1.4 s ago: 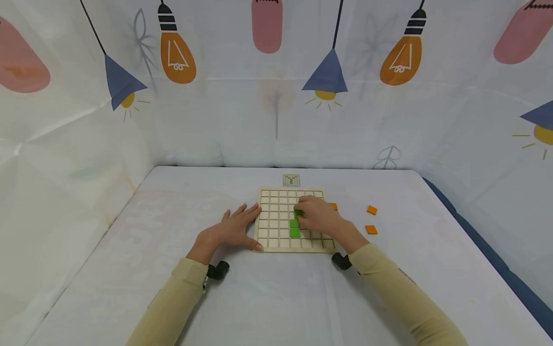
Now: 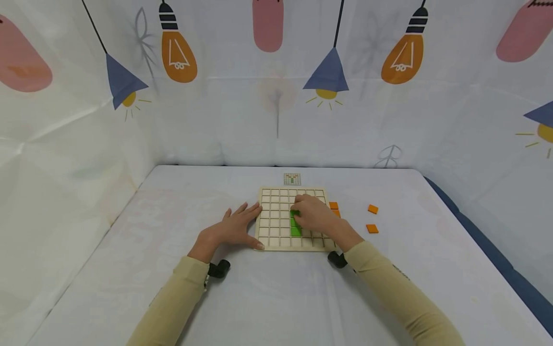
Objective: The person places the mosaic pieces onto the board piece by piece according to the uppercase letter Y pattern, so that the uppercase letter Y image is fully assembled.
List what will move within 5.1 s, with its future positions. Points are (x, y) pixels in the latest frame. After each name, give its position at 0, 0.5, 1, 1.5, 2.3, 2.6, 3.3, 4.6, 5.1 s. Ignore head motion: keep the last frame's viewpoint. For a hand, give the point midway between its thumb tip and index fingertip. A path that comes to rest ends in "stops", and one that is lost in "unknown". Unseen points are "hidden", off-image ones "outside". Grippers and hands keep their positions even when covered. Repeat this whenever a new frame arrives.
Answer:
right hand: (294, 217) (295, 217) (299, 220) (308, 222) (324, 223) (331, 222) (346, 223) (363, 229) (369, 232)

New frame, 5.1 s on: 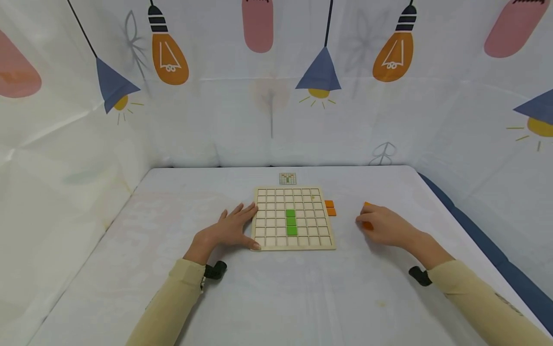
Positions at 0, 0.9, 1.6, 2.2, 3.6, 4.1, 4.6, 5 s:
orange square mosaic tile: (367, 226) (367, 225) (362, 222) (351, 219) (325, 213) (318, 211) (311, 208) (306, 207)
right hand: (364, 229) (369, 229) (364, 228) (352, 225) (324, 219) (318, 215) (310, 213) (304, 211)

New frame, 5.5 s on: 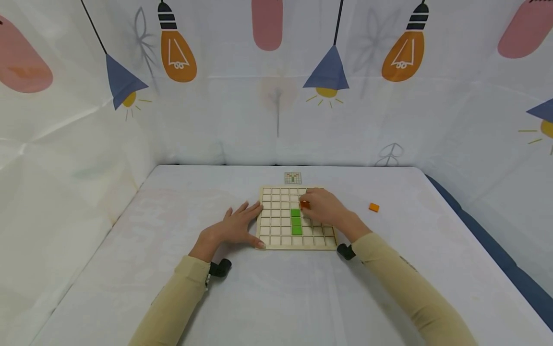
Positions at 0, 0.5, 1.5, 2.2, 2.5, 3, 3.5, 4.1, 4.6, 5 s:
orange square mosaic tile: (305, 204) (301, 201) (288, 196) (281, 195) (278, 195) stops
right hand: (302, 208) (299, 205) (285, 200) (278, 199) (277, 198) (274, 198) (274, 200) (275, 199) (279, 201) (283, 203)

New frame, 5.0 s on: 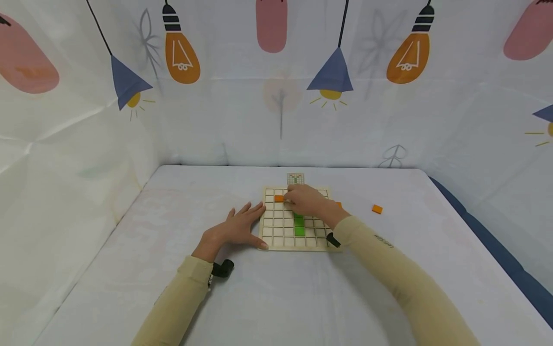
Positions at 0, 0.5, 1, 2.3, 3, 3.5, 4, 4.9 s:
right hand: (286, 204) (293, 206) (305, 204) (332, 206) (352, 207) (366, 209) (375, 210) (382, 213)

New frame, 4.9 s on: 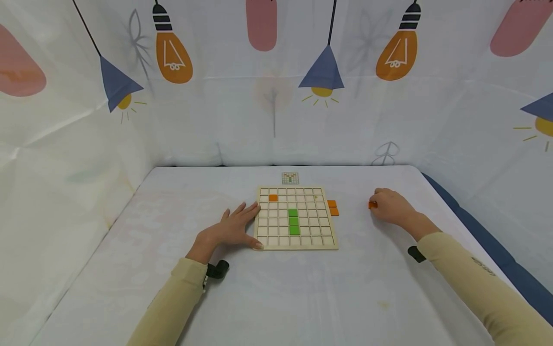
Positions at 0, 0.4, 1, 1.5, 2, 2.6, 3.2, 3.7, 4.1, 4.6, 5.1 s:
orange square mosaic tile: (372, 205) (372, 204) (372, 204) (368, 201) (362, 200) (349, 200) (338, 199) (331, 200) (325, 199) (317, 201) (310, 201)
right hand: (376, 209) (376, 208) (375, 207) (371, 205) (363, 204) (351, 205) (339, 204) (332, 203) (325, 203) (318, 205) (310, 205)

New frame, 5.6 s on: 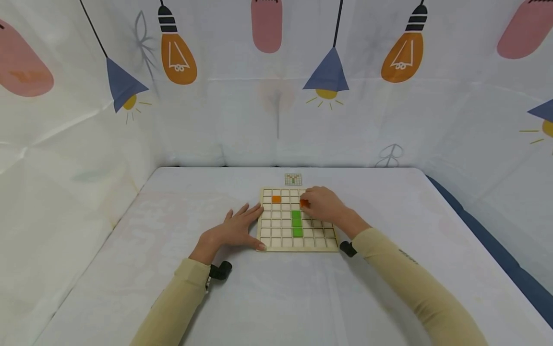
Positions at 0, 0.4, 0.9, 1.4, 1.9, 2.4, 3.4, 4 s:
orange square mosaic tile: (304, 203) (299, 202) (292, 203) (288, 203) stops
right hand: (304, 207) (299, 207) (294, 207) (288, 208) (286, 208) (286, 208) (287, 209) (291, 210)

